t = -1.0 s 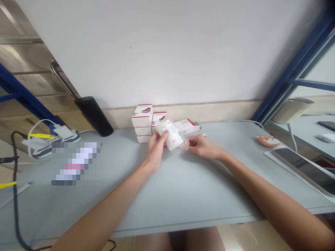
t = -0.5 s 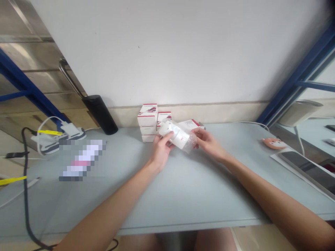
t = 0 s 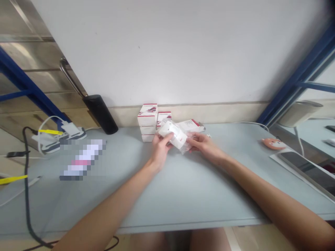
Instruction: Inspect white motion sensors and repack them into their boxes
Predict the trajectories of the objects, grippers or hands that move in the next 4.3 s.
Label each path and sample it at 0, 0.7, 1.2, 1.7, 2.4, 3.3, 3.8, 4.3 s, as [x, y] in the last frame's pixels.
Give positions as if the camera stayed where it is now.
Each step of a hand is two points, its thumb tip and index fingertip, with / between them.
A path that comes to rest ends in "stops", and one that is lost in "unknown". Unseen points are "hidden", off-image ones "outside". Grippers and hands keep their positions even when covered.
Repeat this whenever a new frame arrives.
white motion sensor: [174, 135] [187, 135] [181, 142] [185, 136] [177, 152] [214, 114] [214, 101] [191, 119]
clear plastic bag: [179, 139] [188, 136] [182, 142] [187, 136] [177, 151] [215, 112] [217, 97] [193, 114]
red and white sensor box: [191, 126] [191, 126] [191, 126] [191, 126] [191, 126] [198, 125] [190, 139] [181, 142]
left hand: [175, 133]/[170, 125] [184, 146]/[182, 134] [176, 135]/[177, 134] [184, 142]/[181, 129] [171, 130]/[166, 147] [195, 132]/[196, 117] [185, 148]/[188, 132] [181, 149]/[180, 126]
right hand: [186, 139]/[184, 139] [196, 129]/[198, 132] [192, 135]/[197, 142] [198, 126]/[200, 134] [188, 167]/[176, 137] [215, 123]/[223, 109] [215, 117]/[225, 95] [194, 135]/[203, 116]

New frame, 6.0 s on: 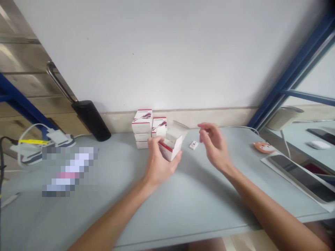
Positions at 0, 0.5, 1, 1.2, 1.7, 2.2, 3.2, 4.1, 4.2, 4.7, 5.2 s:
red and white sensor box: [170, 147] [179, 154] [178, 149] [180, 153] [180, 155] [178, 153] stops
small white mounting bracket: [194, 145] [199, 138] [208, 126] [183, 148] [183, 151] hidden hidden hidden hidden hidden hidden
small white mounting piece: [203, 141] [203, 141] [203, 141] hidden hidden hidden [200, 133] [185, 146] [183, 145] hidden hidden
left hand: [177, 152]/[165, 140] [178, 155]/[177, 144] [180, 156]/[180, 151] [185, 160]/[184, 158] [183, 160]/[183, 159] [178, 160]/[186, 159] [174, 158]/[184, 146] [178, 158]/[187, 149] [178, 157]/[185, 148] [179, 155]/[184, 147] [178, 151]/[174, 137]
right hand: [202, 132]/[198, 127] [198, 151]/[187, 151] [213, 131]/[210, 121] [198, 150]/[186, 149] [192, 151]/[183, 149] [189, 154]/[180, 156] [200, 136]/[197, 126] [200, 146]/[190, 145] [199, 148]/[187, 145] [192, 149]/[189, 147] [189, 143]/[187, 133]

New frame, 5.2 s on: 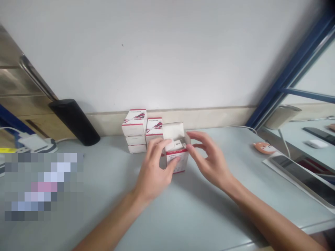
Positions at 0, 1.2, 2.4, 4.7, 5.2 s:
red and white sensor box: [177, 158] [174, 159] [155, 122] [237, 115] [236, 116]
stack of red and white boxes: [143, 137] [143, 137] [143, 137] [222, 127] [222, 127]
red and white sensor box: [135, 123] [135, 123] [135, 123] [215, 115] [213, 115]
left hand: [175, 156]/[171, 140] [167, 155]/[169, 146] [115, 130]/[124, 125] unknown
right hand: [189, 147]/[186, 135] [182, 154]/[175, 147] [172, 145]/[158, 134] [248, 119]/[235, 120] [247, 119]/[234, 116]

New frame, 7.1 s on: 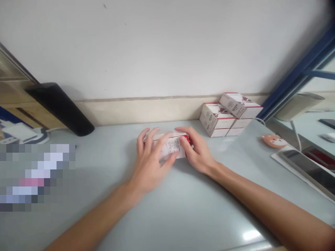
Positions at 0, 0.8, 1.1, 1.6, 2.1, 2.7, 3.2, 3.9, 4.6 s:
red and white sensor box: [170, 145] [166, 142] [166, 147] [166, 147] [167, 141] [160, 143] [159, 139] [146, 140] [136, 142]
white motion sensor: hidden hidden hidden hidden hidden hidden hidden [188, 140] [181, 149]
clear plastic bag: hidden hidden hidden hidden hidden hidden [178, 137] [189, 138] [186, 138]
left hand: [172, 151]/[169, 132] [165, 150]/[168, 130] [158, 151]/[176, 147] [160, 152]/[178, 153] [161, 150]/[176, 143] [157, 149]/[171, 134] [163, 149]/[169, 132] [150, 148]/[162, 137] [170, 145]/[182, 153]
right hand: [180, 138]/[176, 131] [195, 124]/[184, 125] [198, 131]/[185, 131] [204, 132]/[191, 136] [183, 140]/[179, 140] [181, 144]/[174, 145] [185, 138]/[181, 139] [200, 125]/[198, 128] [206, 122]/[206, 123]

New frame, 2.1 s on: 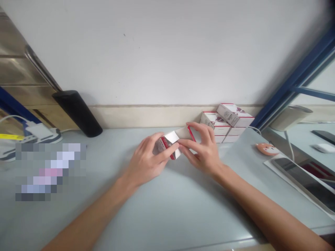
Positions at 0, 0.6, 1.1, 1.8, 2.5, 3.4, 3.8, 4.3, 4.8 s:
red and white sensor box: [169, 145] [162, 146] [161, 143] [150, 143] [141, 145] stops
white motion sensor: hidden hidden hidden [187, 145] [180, 152] [173, 155] [173, 152] [173, 161] [171, 162]
clear plastic bag: hidden hidden [178, 142] [189, 143] [186, 143] [185, 125] [180, 134] stops
left hand: [163, 153]/[176, 146] [160, 152]/[172, 139] [165, 152]/[170, 137] [153, 151]/[164, 141] [171, 148]/[181, 156] [174, 156]/[177, 150] [168, 146]/[177, 146] [169, 151]/[178, 149] [166, 156]/[177, 150]
right hand: [182, 145]/[179, 144] [180, 148]/[175, 149] [184, 143]/[180, 143] [199, 132]/[197, 135] [202, 130]/[202, 130] [202, 126]/[206, 123] [186, 138]/[184, 131] [183, 136]/[174, 144] [181, 138]/[176, 158]

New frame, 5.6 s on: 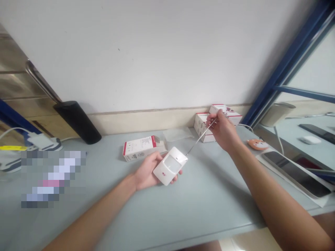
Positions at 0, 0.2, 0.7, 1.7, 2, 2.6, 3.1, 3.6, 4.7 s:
white motion sensor: [170, 166] [168, 166] [163, 166] [162, 167] [161, 168] [162, 167] [160, 164] [159, 164] [160, 160]
left hand: [165, 159]/[177, 161] [163, 159]/[176, 160] [159, 158]/[172, 161] [159, 160]/[171, 162] [159, 160]/[170, 162] [158, 159]/[170, 160] [156, 158]/[169, 158] [155, 157]/[169, 157] [155, 156]/[169, 154]
right hand: [222, 106]/[213, 118] [240, 101]/[226, 115] [224, 106]/[218, 108] [221, 110]/[221, 115] [216, 113]/[217, 118] [202, 121]/[204, 128] [185, 134]/[190, 140] [178, 143]/[184, 149] [176, 149]/[175, 158]

